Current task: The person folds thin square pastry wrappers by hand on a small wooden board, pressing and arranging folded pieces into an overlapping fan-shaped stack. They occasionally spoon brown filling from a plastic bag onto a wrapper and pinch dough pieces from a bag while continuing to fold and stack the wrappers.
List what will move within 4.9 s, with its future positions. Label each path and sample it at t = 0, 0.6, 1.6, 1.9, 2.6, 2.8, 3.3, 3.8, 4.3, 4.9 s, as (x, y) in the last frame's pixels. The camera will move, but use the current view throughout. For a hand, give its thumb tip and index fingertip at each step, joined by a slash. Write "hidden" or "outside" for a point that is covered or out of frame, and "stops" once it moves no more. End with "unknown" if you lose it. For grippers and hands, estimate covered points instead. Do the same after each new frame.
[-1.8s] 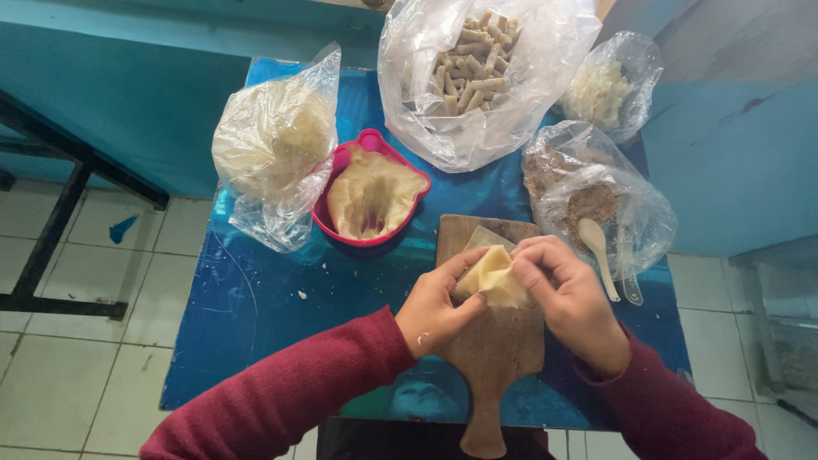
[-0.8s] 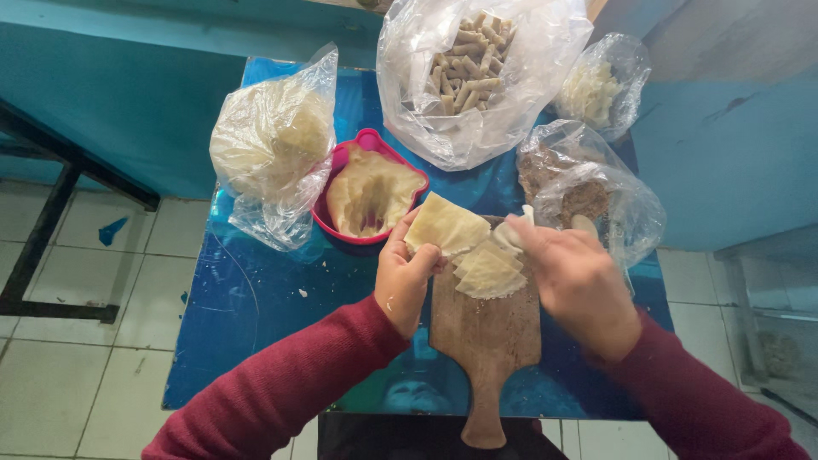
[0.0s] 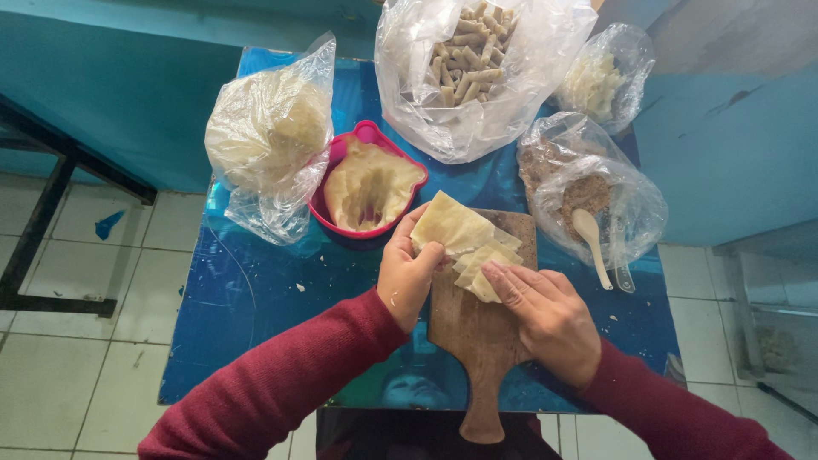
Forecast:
stack of pastry wrappers: (450, 226) (459, 236) (461, 238) (459, 239) (483, 247) (483, 249) (484, 254) (458, 234) (462, 239) (473, 242)
thin pastry wrapper: (487, 277) (493, 279) (488, 287) (488, 289) (489, 295) (489, 295) (489, 295) (489, 295) hidden hidden
thin pastry wrapper: hidden hidden hidden hidden hidden hidden (497, 260) (545, 268) (486, 296) (510, 307)
left hand: (442, 245)/(438, 205) (451, 258)/(450, 213) (452, 261)/(451, 216) (445, 261)/(444, 218) (457, 272)/(465, 226) (454, 275)/(471, 228) (471, 279)/(473, 233) (443, 255)/(441, 213) (444, 257)/(443, 217) (440, 259)/(447, 219)
right hand: (510, 305)/(487, 264) (486, 314)/(488, 290) (509, 298)/(519, 286) (510, 296)/(517, 293) (488, 293)/(493, 276) (483, 291)/(489, 268) (506, 282)/(503, 271) (557, 277)/(550, 274) (476, 332)/(477, 300) (516, 264)/(522, 253)

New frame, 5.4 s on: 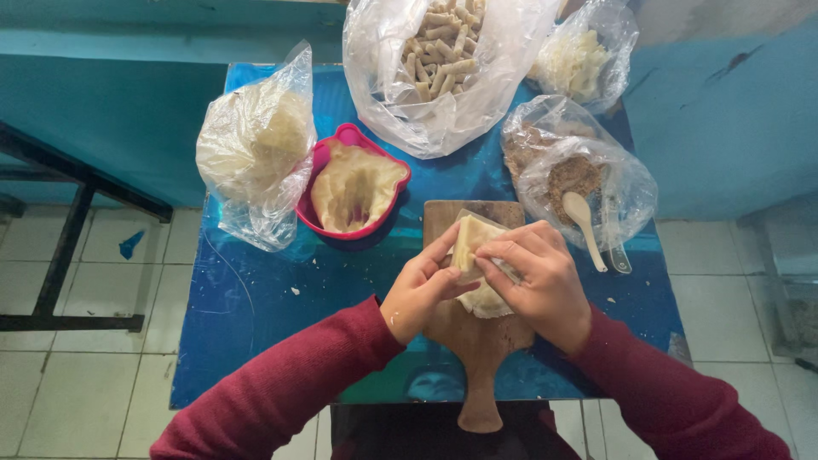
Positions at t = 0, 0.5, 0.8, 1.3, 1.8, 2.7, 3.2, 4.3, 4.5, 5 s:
stack of pastry wrappers: (476, 244) (467, 255) (424, 301) (408, 263) stops
thin pastry wrapper: hidden (489, 240) (527, 221) (484, 251) (473, 257) (523, 242) (492, 295) stops
left hand: (457, 271)/(462, 222) (460, 264)/(464, 230) (410, 276)/(422, 267) (472, 277)/(464, 263) (471, 276)/(458, 262) (427, 239)/(443, 257) (485, 303)/(492, 299) (473, 301)/(463, 282) (469, 300)/(457, 290) (480, 303)/(458, 286)
right hand: (482, 266)/(482, 253) (512, 239)/(499, 237) (557, 212)/(527, 199) (504, 252)/(492, 253) (484, 276)/(475, 267) (532, 253)/(532, 233) (516, 308)/(511, 270) (498, 296)/(504, 271) (499, 298)/(507, 273) (498, 302)/(509, 283)

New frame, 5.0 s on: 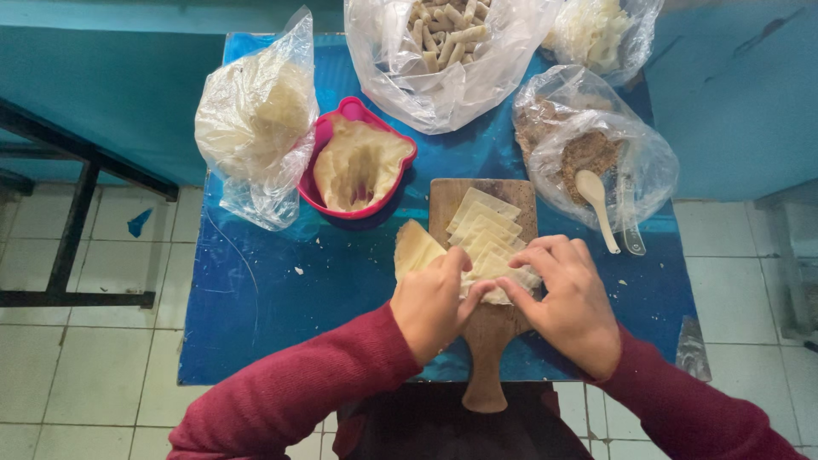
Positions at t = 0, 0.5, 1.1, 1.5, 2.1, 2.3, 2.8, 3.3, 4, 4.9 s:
thin pastry wrapper: hidden (487, 264) (500, 273) (515, 280) (507, 311) (501, 303) (497, 295) hidden hidden hidden
thin pastry wrapper: hidden hidden hidden (427, 262) hidden hidden hidden (488, 280) (498, 297) (498, 299)
left hand: (486, 284)/(464, 267) (471, 268)/(486, 226) (480, 295)/(496, 221) (429, 240)/(453, 238) (495, 313)/(504, 288) (489, 303)/(485, 283) (490, 313)/(484, 279) (480, 275)/(467, 215) (481, 303)/(479, 256) (394, 237)/(395, 218)
right hand: (505, 284)/(517, 264) (492, 288)/(508, 270) (508, 283)/(498, 272) (535, 282)/(516, 266) (524, 302)/(506, 258) (510, 299)/(508, 252) (504, 286)/(510, 249) (495, 303)/(489, 263) (509, 290)/(503, 269) (532, 266)/(536, 251)

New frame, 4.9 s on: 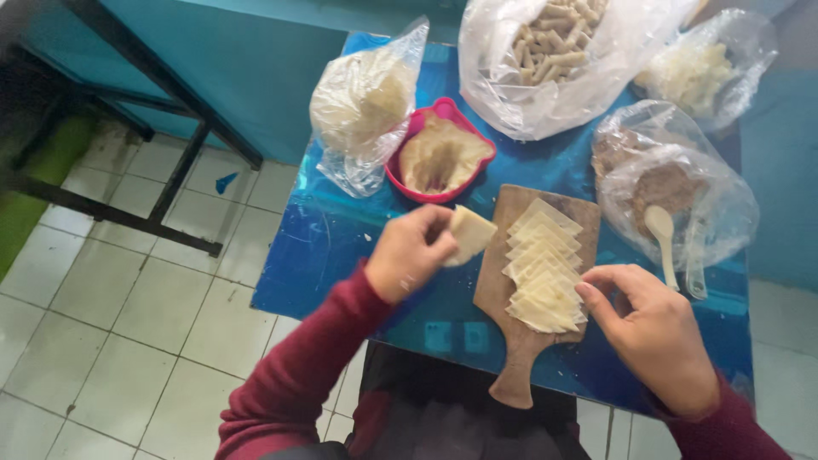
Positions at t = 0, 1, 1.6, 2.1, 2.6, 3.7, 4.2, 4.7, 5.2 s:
stack of pastry wrappers: (468, 235) (378, 107) stops
thin pastry wrapper: hidden (356, 97) (560, 214) (611, 238) (551, 310) (532, 325) hidden hidden hidden
thin pastry wrapper: hidden hidden (554, 230) (479, 219) hidden (483, 305) (526, 332) (553, 331) (535, 342)
left hand: (452, 235)/(456, 218) (355, 84)/(345, 72) (541, 246)/(539, 199) (483, 204)/(499, 210) (529, 319)/(519, 303) (479, 240)/(514, 249) (502, 254)/(554, 280) (527, 332)/(527, 325) (516, 345)/(511, 320)
right hand: (582, 291)/(589, 278) (563, 275)/(569, 262) (560, 243)/(563, 224) (662, 229)/(630, 226) (564, 321)/(568, 311) (541, 344)/(551, 339) (547, 337)/(549, 321) (567, 336)/(559, 331) (539, 351)/(560, 334)

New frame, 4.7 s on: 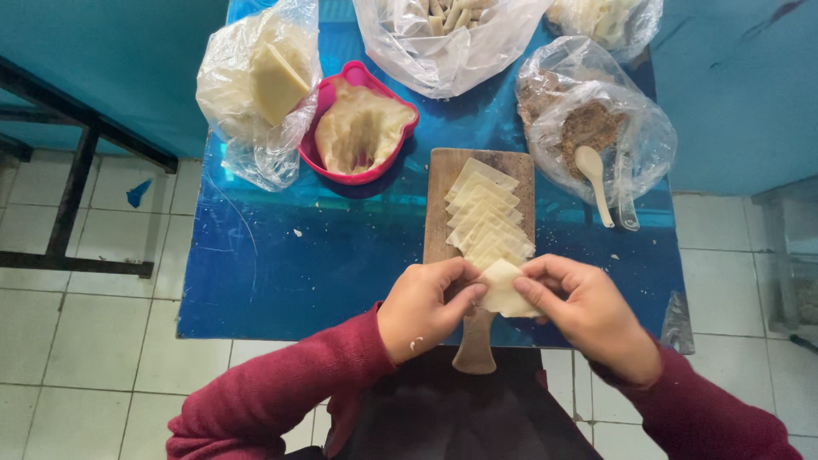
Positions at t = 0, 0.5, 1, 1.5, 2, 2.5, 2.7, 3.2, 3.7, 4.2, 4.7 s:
thin pastry wrapper: (506, 289) (491, 302) (484, 290) stops
left hand: (483, 292)/(482, 286) (475, 307)/(467, 284) (377, 417)/(405, 404) (340, 391)/(358, 366) (366, 410)/(370, 375) outside/(406, 421) (362, 421)/(362, 388) (371, 271)/(362, 257) (365, 377)/(377, 366) (459, 275)/(453, 225) (471, 285)/(462, 228)
right hand: (521, 288)/(513, 284) (499, 307)/(515, 286) (459, 233)/(449, 182) (406, 185)/(393, 168) (370, 162)/(363, 137) (428, 138)/(433, 111) (521, 137)/(532, 116) (559, 162)/(577, 140) (512, 221)/(501, 205) (522, 291)/(494, 273) (573, 282)/(517, 270)

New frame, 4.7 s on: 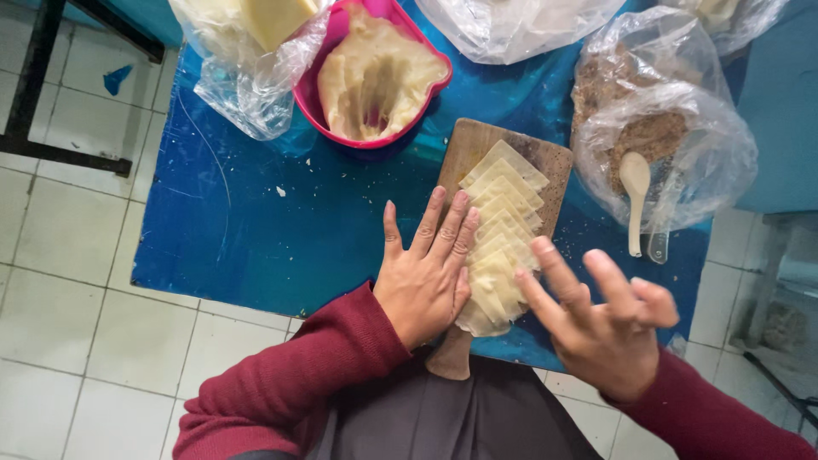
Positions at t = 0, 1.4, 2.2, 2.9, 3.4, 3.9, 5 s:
wooden cutting board: (492, 231) (493, 237) (487, 224) (484, 205) (484, 203) (480, 204) (477, 203)
left hand: (465, 269)/(470, 208) (480, 267)/(478, 204) (479, 230)/(474, 171) (487, 220)/(484, 157) (479, 227)/(482, 163) stops
right hand: (573, 292)/(518, 267) (569, 220)/(499, 215) (417, 154)/(390, 118) (480, 153)/(452, 143) (570, 191)/(533, 155) (557, 139)/(501, 112) (589, 195)/(525, 152)

